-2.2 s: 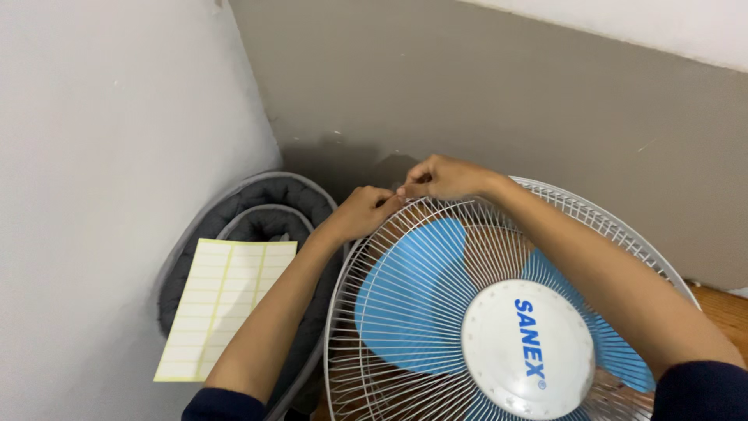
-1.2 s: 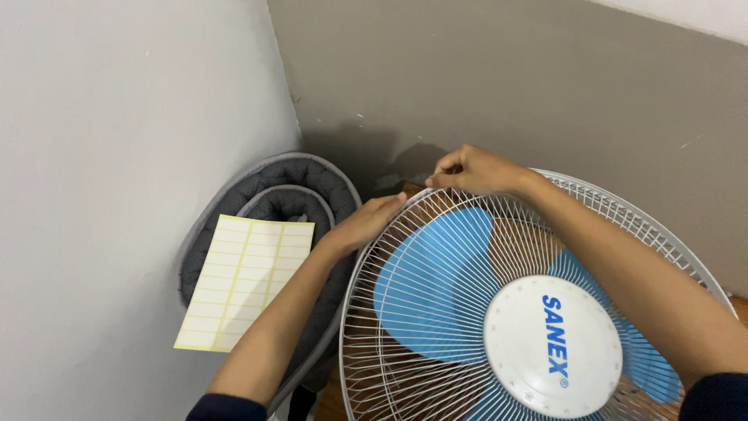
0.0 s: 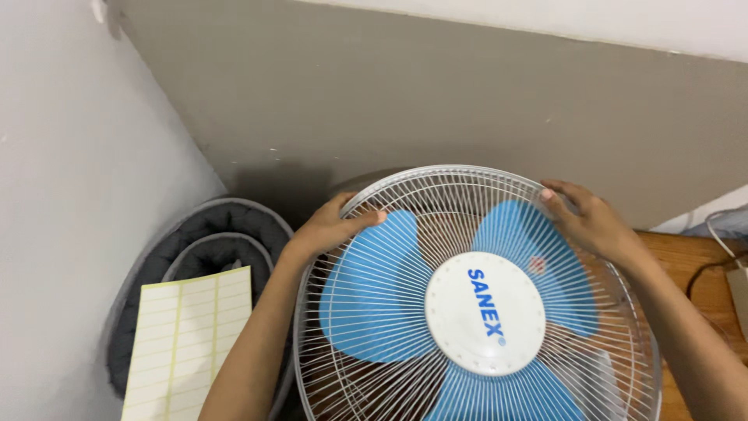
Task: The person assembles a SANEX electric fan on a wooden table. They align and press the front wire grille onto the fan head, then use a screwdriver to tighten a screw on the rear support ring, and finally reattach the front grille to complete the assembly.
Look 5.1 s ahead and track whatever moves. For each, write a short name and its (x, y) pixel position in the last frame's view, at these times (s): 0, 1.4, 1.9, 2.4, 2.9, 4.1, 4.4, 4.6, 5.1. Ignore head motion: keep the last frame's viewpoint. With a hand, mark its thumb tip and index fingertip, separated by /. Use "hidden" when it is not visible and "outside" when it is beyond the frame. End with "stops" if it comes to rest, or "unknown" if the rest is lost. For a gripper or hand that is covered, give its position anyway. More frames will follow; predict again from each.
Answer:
white wire SANEX front fan grille: (483, 311) (476, 309) (473, 316) stops
left hand: (383, 215)/(358, 197) (401, 168)/(392, 180) (428, 166)/(413, 172) (423, 165)/(412, 177) (423, 164)/(414, 178) (430, 164)/(414, 174) (431, 163)/(415, 171) (432, 165)/(415, 176) (428, 167)/(413, 177)
right hand: (542, 198)/(547, 189) (558, 197)/(548, 213) (557, 201)/(549, 221) (555, 199)/(548, 220) (553, 200)/(542, 217) (559, 203)/(557, 221) (561, 206)/(555, 221) (561, 206)/(554, 220) (559, 205)/(549, 219)

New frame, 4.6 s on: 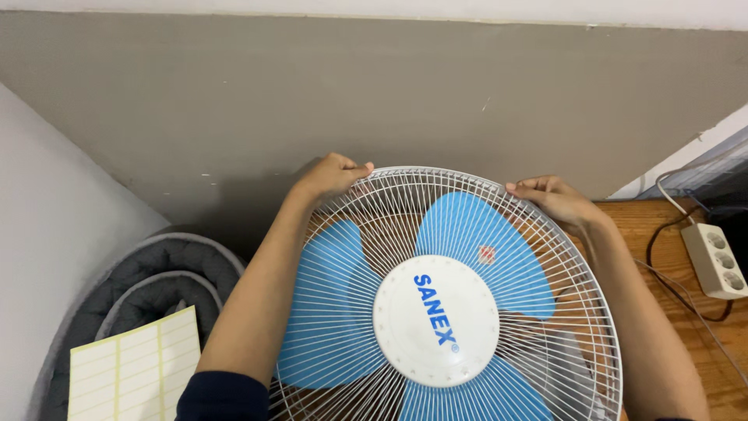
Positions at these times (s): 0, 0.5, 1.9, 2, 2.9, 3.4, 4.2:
left hand: (375, 167)/(362, 179) (372, 169)/(361, 181) (368, 169)/(366, 182) (368, 170)/(369, 183) (366, 169)/(362, 176) (375, 168)/(382, 172) (467, 170)/(456, 173)
right hand: (508, 190)/(505, 205) (506, 189)/(500, 204) (512, 193)/(501, 204) (511, 194)/(500, 205) (514, 193)/(504, 198) (573, 231)/(556, 231) (569, 240)/(553, 243)

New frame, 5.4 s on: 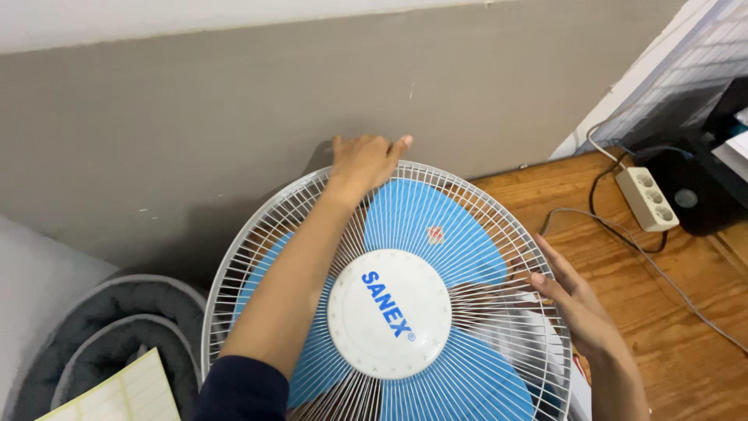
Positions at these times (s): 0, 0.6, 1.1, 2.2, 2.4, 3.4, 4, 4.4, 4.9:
white wire SANEX front fan grille: (389, 312) (397, 302) (402, 306) (388, 334) (383, 321) (388, 284) (390, 298) stops
left hand: (408, 138)/(385, 170) (368, 212)/(355, 193) (275, 315)/(246, 290) (246, 337)/(205, 311) (229, 335)/(203, 310) (216, 328)/(204, 306) (196, 311)/(203, 306) (192, 317)/(198, 309) (184, 314)/(194, 305)
right hand: (531, 276)/(538, 241) (531, 269)/(537, 235) (533, 263)/(535, 235) (271, 329)/(259, 290) (246, 278)/(228, 253) (225, 242)/(240, 228) (225, 246)/(252, 241) (231, 242)/(242, 234) (219, 243)/(244, 237)

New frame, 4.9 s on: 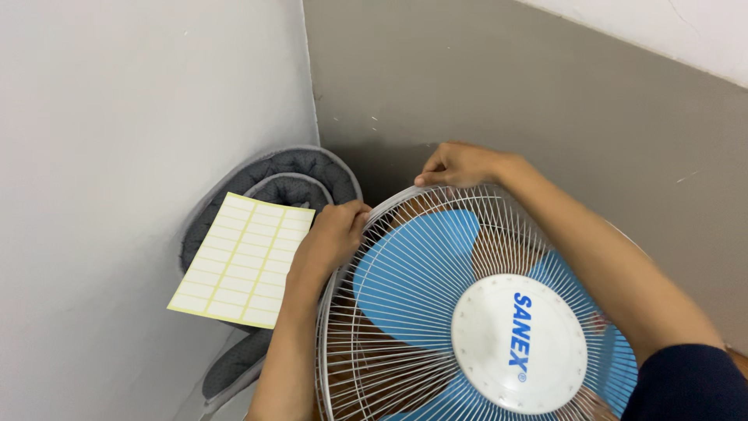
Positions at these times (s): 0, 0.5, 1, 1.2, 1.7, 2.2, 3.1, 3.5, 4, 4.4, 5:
white wire SANEX front fan grille: (514, 336) (523, 339) (524, 339) (525, 339) (526, 337) (517, 343) (522, 351) (519, 351) (515, 355) (512, 358) (510, 352)
left hand: (366, 214)/(371, 214) (374, 215)/(375, 223) (407, 238)/(383, 215) (409, 238)/(390, 214) (420, 230)/(401, 204) (505, 168)/(485, 184) (540, 193)/(516, 190) (540, 196)/(520, 193) (540, 198)/(519, 196) (597, 210)/(556, 210) (597, 215)/(569, 208)
right hand: (416, 185)/(430, 194) (424, 186)/(431, 193) (427, 184)/(430, 194) (426, 184)/(428, 194) (507, 173)/(501, 181) (544, 184)/(547, 207) (551, 190)/(545, 204) (604, 219)/(593, 231) (607, 224)/(594, 225) (603, 222)/(599, 232) (665, 271)/(649, 277)

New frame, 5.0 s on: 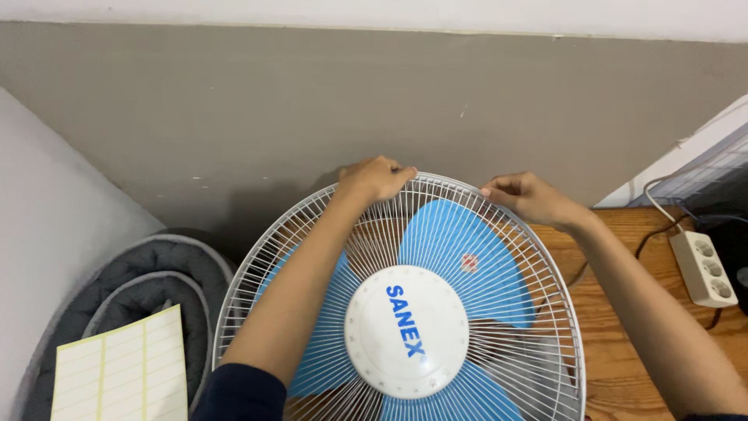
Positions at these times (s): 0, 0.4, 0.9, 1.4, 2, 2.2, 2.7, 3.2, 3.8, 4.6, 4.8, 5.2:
white wire SANEX front fan grille: (406, 327) (405, 328) (405, 329) (406, 330) (406, 332) (408, 331) (406, 336) (402, 338) (402, 339) (396, 339) (394, 340) (392, 345)
left hand: (415, 171)/(399, 172) (414, 172)/(399, 174) (415, 174)/(401, 177) (416, 175)/(403, 185) (473, 170)/(453, 190) (482, 183)/(464, 188) (476, 188)/(466, 191) (476, 192)/(462, 201) (476, 194)/(464, 203) (479, 200)/(474, 203) (507, 208)/(485, 213) (506, 218)/(485, 216)
right hand: (483, 193)/(479, 201) (485, 193)/(480, 198) (471, 188)/(470, 193) (474, 191)/(469, 200) (475, 192)/(475, 206) (488, 193)/(494, 207) (534, 235)/(528, 232) (536, 238)/(533, 235) (532, 238)/(523, 235) (563, 289)/(548, 276) (559, 288)/(549, 277) (554, 289)/(552, 282)

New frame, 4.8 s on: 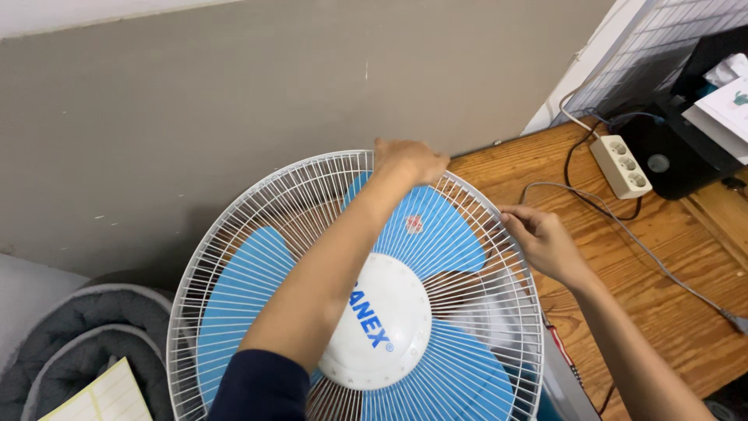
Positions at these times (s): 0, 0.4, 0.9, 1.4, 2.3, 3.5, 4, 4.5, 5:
white wire SANEX front fan grille: (365, 316) (364, 321) (366, 321) (363, 321) (368, 309) (373, 292) (367, 314) (362, 319) (368, 328)
left hand: (437, 157)/(420, 167) (439, 166)/(421, 171) (434, 171)/(423, 173) (432, 169)/(419, 170) (406, 126)/(388, 131) (229, 240)/(230, 255) (194, 263)/(203, 247) (213, 362)/(212, 336) (186, 365)/(218, 344)
right hand: (503, 220)/(493, 211) (499, 222)/(497, 215) (502, 218)/(493, 211) (500, 221)/(482, 215) (461, 176)/(443, 162) (380, 176)/(382, 145) (332, 308)/(312, 255) (333, 312)/(320, 274) outside/(316, 381)

